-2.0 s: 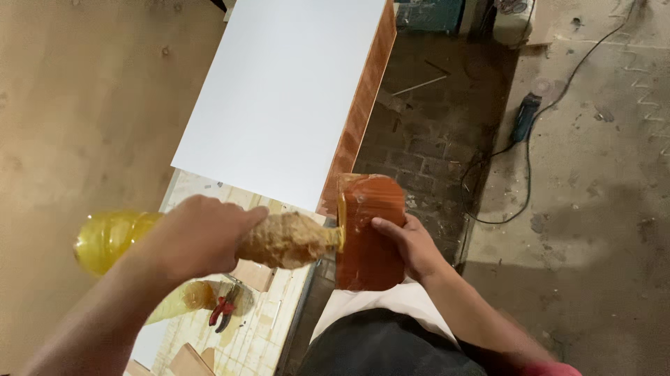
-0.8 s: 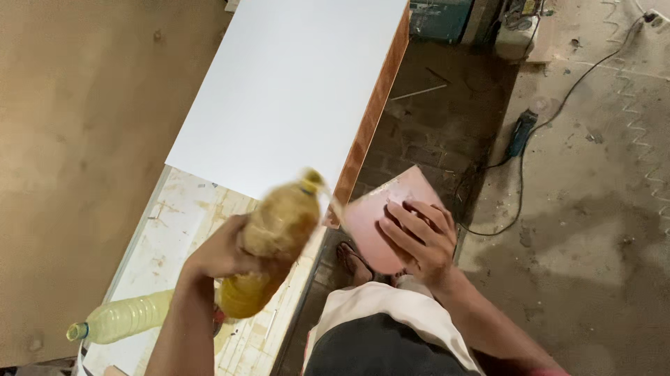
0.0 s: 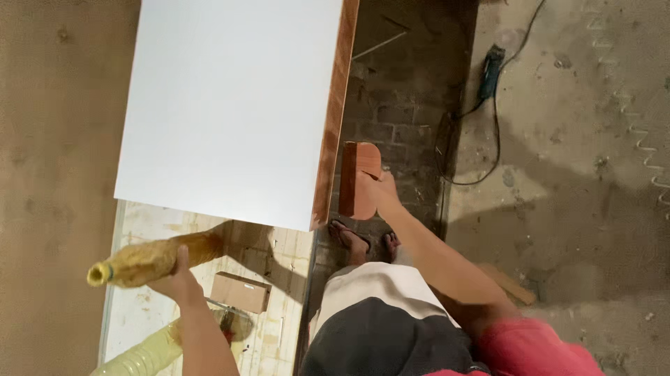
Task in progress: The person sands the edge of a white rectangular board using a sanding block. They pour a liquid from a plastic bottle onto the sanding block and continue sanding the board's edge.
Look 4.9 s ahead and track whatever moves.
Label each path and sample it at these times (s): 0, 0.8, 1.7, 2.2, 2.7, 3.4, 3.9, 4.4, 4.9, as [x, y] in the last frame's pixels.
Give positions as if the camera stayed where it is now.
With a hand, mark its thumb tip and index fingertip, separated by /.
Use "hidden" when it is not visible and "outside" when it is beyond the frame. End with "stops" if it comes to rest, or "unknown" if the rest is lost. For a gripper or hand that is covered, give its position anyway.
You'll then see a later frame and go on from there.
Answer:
flat orange sanding block: [360, 181] [347, 173] [366, 199] [350, 177] [330, 205] [342, 163] [336, 161] [337, 258] [350, 164]
left hand: [181, 248]/[143, 259] [255, 185]/[236, 172] [267, 177]/[263, 160] [267, 176]/[263, 161] stops
right hand: [356, 172]/[354, 176] [348, 167]/[354, 164] [365, 196]/[365, 203] [351, 179]/[351, 178] [343, 207]/[335, 199] [340, 183]/[336, 174] [346, 176]/[337, 163] [340, 263]/[329, 249] [350, 158]/[364, 154]

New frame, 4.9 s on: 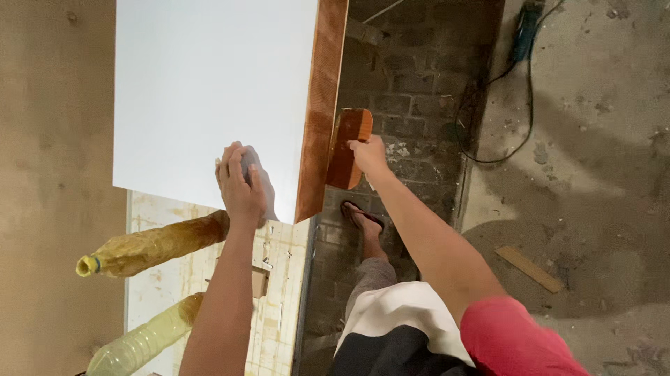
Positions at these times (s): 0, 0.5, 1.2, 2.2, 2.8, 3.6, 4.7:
flat orange sanding block: [349, 148] [344, 144] [339, 145] [349, 129] [346, 112] [342, 104] [354, 91]
left hand: [252, 164]/[245, 149] [253, 165]/[246, 148] [253, 165]/[245, 147] [266, 60]/[252, 34] [274, 22]/outside stops
right hand: [347, 142]/[365, 136] [349, 140]/[346, 139] [336, 141]/[337, 135] [355, 125]/[354, 126] [350, 100]/[349, 117] [322, 79]/[371, 104] [354, 83]/[360, 82]

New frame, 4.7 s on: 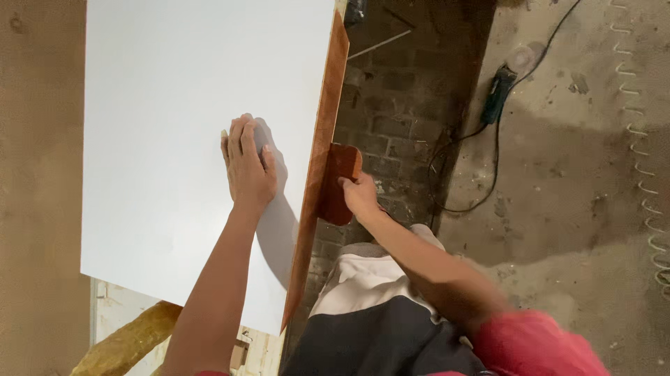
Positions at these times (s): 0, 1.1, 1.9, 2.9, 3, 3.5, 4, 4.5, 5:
flat orange sanding block: [339, 184] [357, 157] [340, 156] [357, 125] [352, 125] [355, 117] [349, 117] [396, 68] [362, 86]
right hand: [340, 179]/[345, 172] [356, 152]/[360, 143] [341, 153]/[341, 144] [356, 121]/[361, 115] [352, 120]/[357, 115] [348, 107]/[366, 107] [348, 113]/[344, 107] [393, 57]/[399, 68] [360, 77]/[364, 72]

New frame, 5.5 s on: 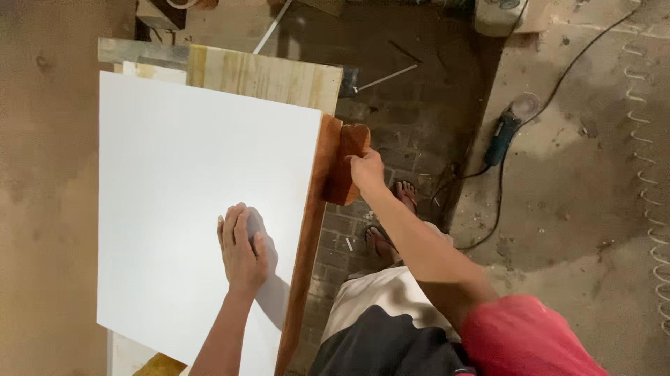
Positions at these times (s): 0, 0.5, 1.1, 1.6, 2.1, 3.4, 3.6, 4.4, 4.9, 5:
flat orange sanding block: [347, 164] [336, 135] [354, 145] [360, 148] [352, 149] [347, 167] [345, 167] [385, 103] [368, 157] [363, 150]
right hand: [352, 161]/[357, 153] [332, 128]/[353, 115] [353, 141]/[357, 134] [360, 142]/[364, 134] [354, 143]/[358, 135] [348, 162]/[351, 156] [345, 164]/[357, 157] [387, 102]/[395, 96] [368, 150]/[386, 146] [364, 147]/[366, 141]

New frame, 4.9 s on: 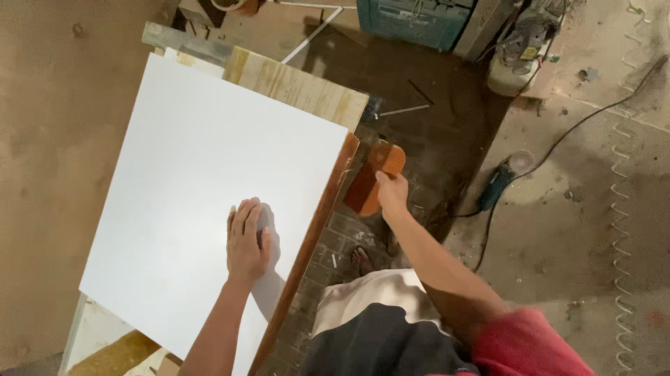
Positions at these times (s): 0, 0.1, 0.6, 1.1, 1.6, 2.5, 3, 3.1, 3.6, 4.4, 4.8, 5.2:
flat orange sanding block: [374, 178] [370, 171] [372, 164] [362, 173] [356, 178] [338, 221] [335, 223] [331, 227] [324, 235] [316, 270] [329, 268] [302, 285]
right hand: [376, 172]/[392, 171] [372, 168]/[374, 164] [374, 167]/[375, 162] [367, 174]/[367, 169] [353, 172]/[357, 165] [333, 214]/[354, 208] [333, 220]/[353, 211] [327, 224]/[350, 215] [313, 230]/[364, 216] [307, 267]/[346, 259] [325, 269]/[351, 260] [299, 286]/[329, 268]

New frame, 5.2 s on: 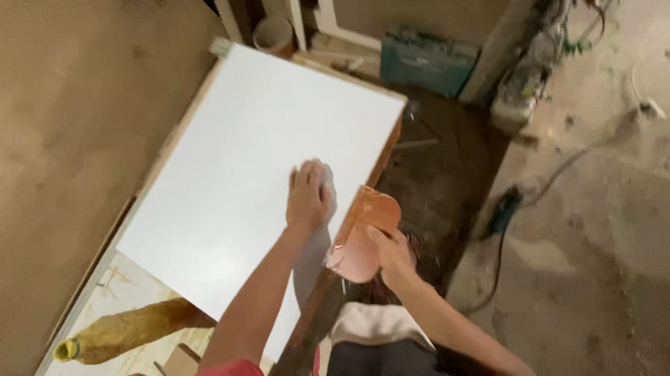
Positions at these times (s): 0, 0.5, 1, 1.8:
flat orange sanding block: [362, 234] [356, 262] [359, 246] [313, 332]
left hand: [327, 185]/[321, 165] [313, 199]/[312, 180] [272, 288]/[269, 268] outside
right hand: [365, 227]/[385, 225] [370, 259]/[364, 261] [379, 247]/[387, 222] [317, 331]/[324, 318]

